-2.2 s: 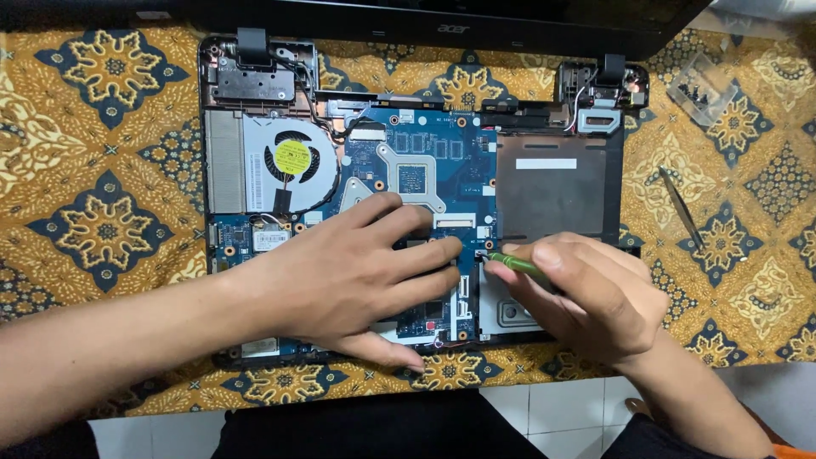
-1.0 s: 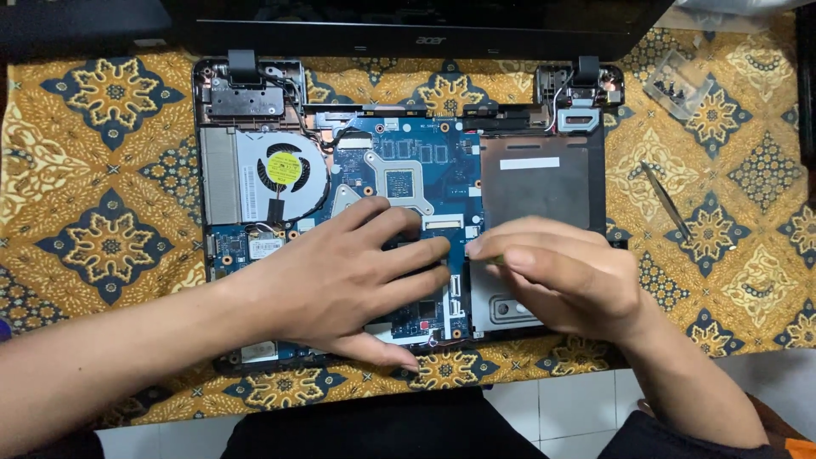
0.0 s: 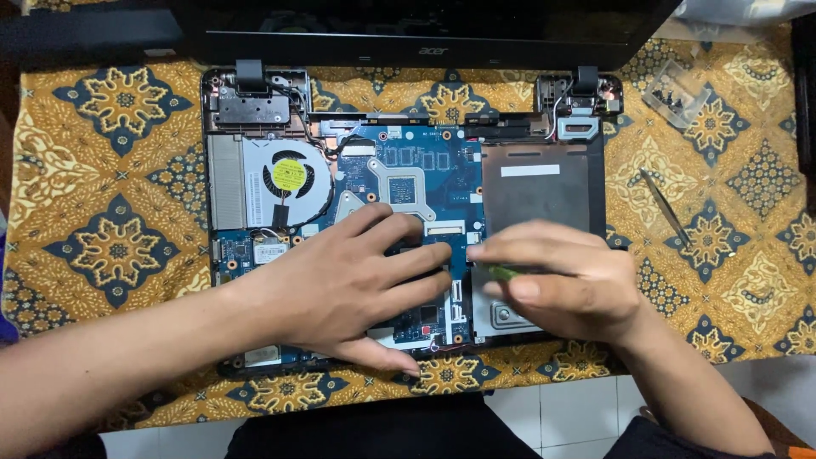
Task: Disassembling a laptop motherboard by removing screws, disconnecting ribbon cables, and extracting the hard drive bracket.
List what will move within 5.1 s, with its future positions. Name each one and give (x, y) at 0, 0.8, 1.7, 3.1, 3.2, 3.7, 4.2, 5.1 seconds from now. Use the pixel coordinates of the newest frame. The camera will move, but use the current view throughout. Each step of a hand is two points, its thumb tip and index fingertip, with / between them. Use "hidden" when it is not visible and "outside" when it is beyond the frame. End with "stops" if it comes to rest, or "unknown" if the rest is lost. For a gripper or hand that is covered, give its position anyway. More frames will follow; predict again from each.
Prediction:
green screwdriver: (502, 273) (504, 266) (500, 267) (507, 259) (506, 256) (510, 253) (536, 221) (469, 225)
right hand: (501, 288)/(513, 280) (492, 279)/(517, 264) (481, 282)/(522, 261) (485, 279)/(532, 249) (489, 273)/(531, 251) (502, 270)/(533, 241) (526, 257)/(550, 220) (465, 260)/(475, 249)

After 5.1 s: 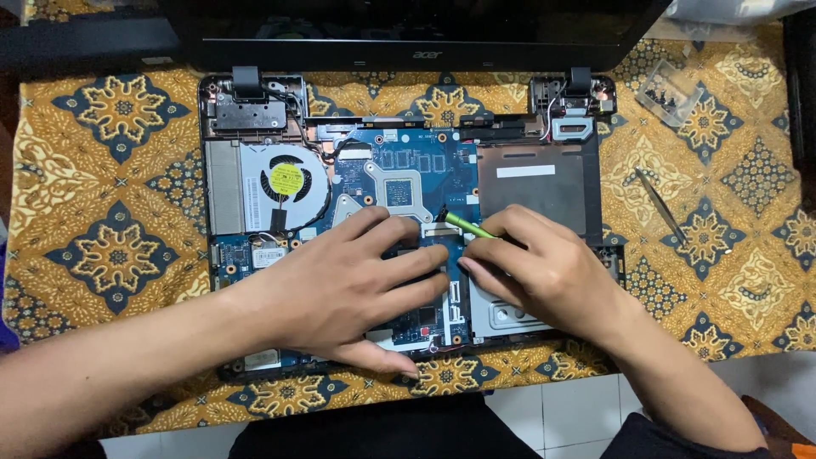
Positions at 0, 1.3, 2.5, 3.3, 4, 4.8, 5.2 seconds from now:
green screwdriver: (467, 226) (464, 217) (727, 37) (576, 296) (550, 346) (540, 370) (532, 375)
right hand: (463, 260)/(472, 250) (465, 262)/(474, 248) (686, 59)/(687, 60) (552, 315)/(646, 284) (517, 349)/(594, 345) (485, 354)/(582, 396) (482, 361)/(562, 393)

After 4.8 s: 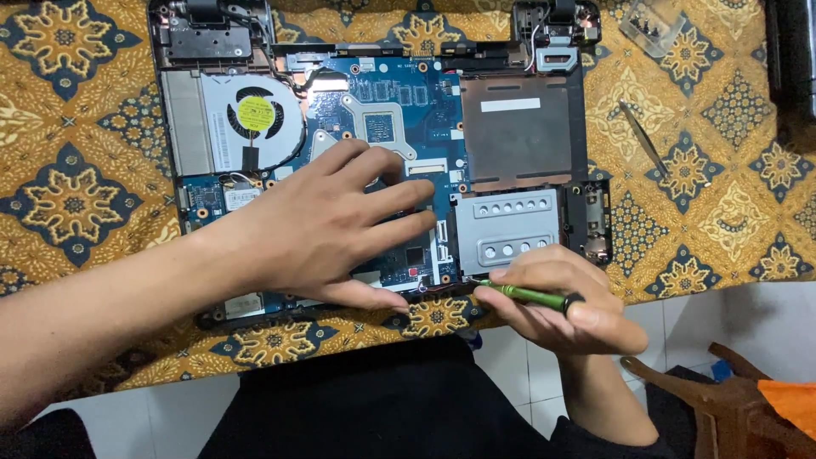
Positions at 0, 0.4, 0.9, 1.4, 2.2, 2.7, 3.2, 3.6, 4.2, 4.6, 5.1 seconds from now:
green screwdriver: (530, 296) (523, 298) (520, 312) (520, 308) (525, 291) (530, 304) (522, 307) (523, 305) (530, 315) (516, 317) (527, 291)
right hand: (474, 291)/(574, 310) (471, 296)/(555, 304) (475, 303)/(550, 334) (496, 308)/(501, 310) (508, 301)/(534, 290) (562, 316)/(501, 288) (522, 317)/(511, 310) (483, 306)/(561, 305) (493, 308)/(546, 324) (522, 330)/(502, 304) (498, 295)/(569, 295)

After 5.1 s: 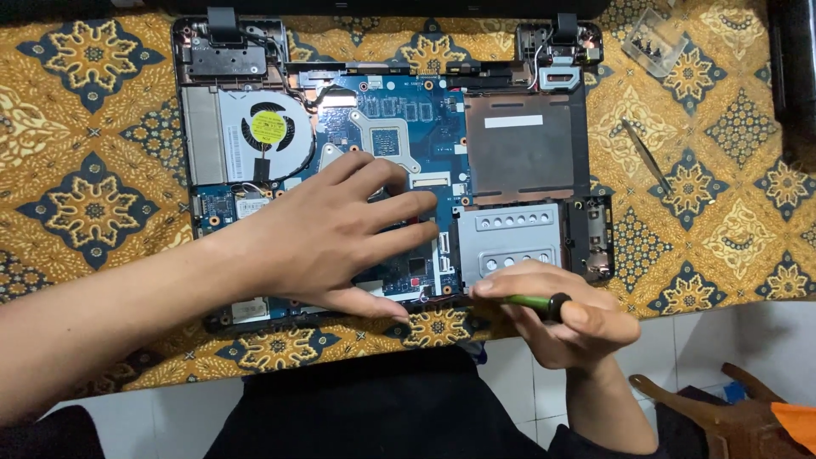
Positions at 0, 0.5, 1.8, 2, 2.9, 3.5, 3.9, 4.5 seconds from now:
green screwdriver: (528, 302) (520, 306) (519, 270) (523, 265) (535, 217) (529, 212) (532, 207) (551, 193)
left hand: (407, 320)/(425, 230) (407, 327)/(431, 233) (443, 313)/(457, 244) (449, 323)/(468, 263) (470, 311)/(475, 305) (477, 301)/(472, 295) (468, 322)/(478, 299) (465, 293)/(475, 282)
right hand: (500, 306)/(567, 306) (497, 312)/(558, 312) (515, 298)/(557, 247) (518, 292)/(565, 241) (534, 247)/(547, 148) (526, 242)/(538, 143) (529, 230)/(543, 152) (543, 211)/(569, 127)

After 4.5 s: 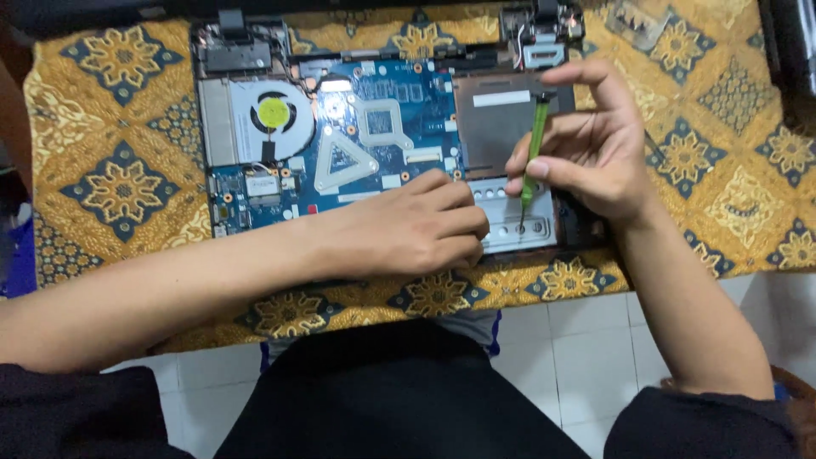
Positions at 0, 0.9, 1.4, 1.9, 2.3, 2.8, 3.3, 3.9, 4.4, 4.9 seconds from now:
green screwdriver: (534, 150) outside outside (720, 27) (545, 152) (583, 152) (596, 162) (599, 168) (627, 190) (609, 191)
left hand: (463, 256)/(471, 244) outside outside outside (194, 12)/outside (414, 268)/(443, 203) (408, 275)/(446, 200) (414, 275)/(468, 205) (439, 258)/(444, 190) (473, 231)/(488, 207)
right hand: (529, 168)/(546, 85) outside outside (674, 60)/(666, 58) (514, 264)/(503, 171) (529, 259)/(536, 164) (530, 259)/(543, 164) (525, 261)/(543, 168) (541, 250)/(577, 195) (532, 241)/(565, 188)

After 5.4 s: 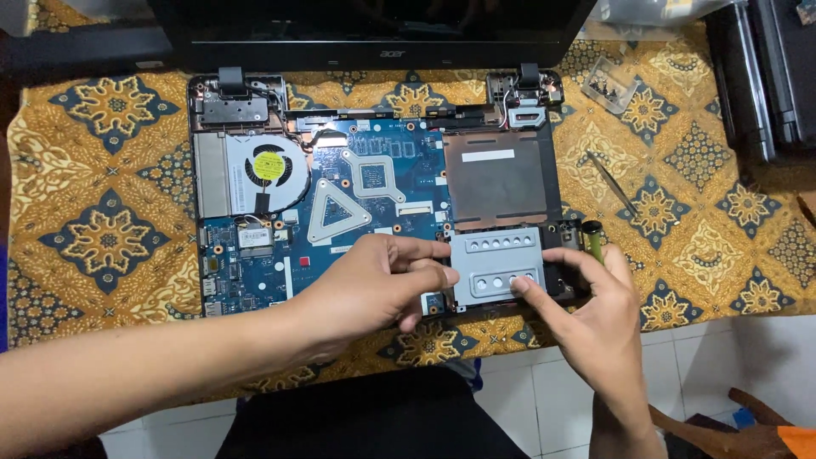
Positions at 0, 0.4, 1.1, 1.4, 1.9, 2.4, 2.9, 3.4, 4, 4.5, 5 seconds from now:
green screwdriver: (594, 244) (591, 244) (591, 235) (592, 234) (585, 234) (604, 232) (603, 230) (569, 217) (563, 215) (559, 194) (564, 204)
left hand: (454, 276)/(455, 256) (446, 265)/(459, 264) (445, 269)/(456, 259) (444, 270)/(452, 260) (454, 285)/(468, 265) (459, 261)/(458, 259) (462, 272)/(452, 255) (458, 271)/(456, 250) (464, 297)/(455, 242) (460, 279)/(453, 256) (457, 283)/(452, 244)
right hand: (521, 284)/(542, 257) (516, 275)/(543, 254) (529, 254)/(543, 256) (520, 265)/(543, 256) (523, 261)/(541, 249) (527, 250)/(546, 250) (536, 269)/(538, 253) (544, 245)/(535, 216) (535, 237)/(539, 230) stops

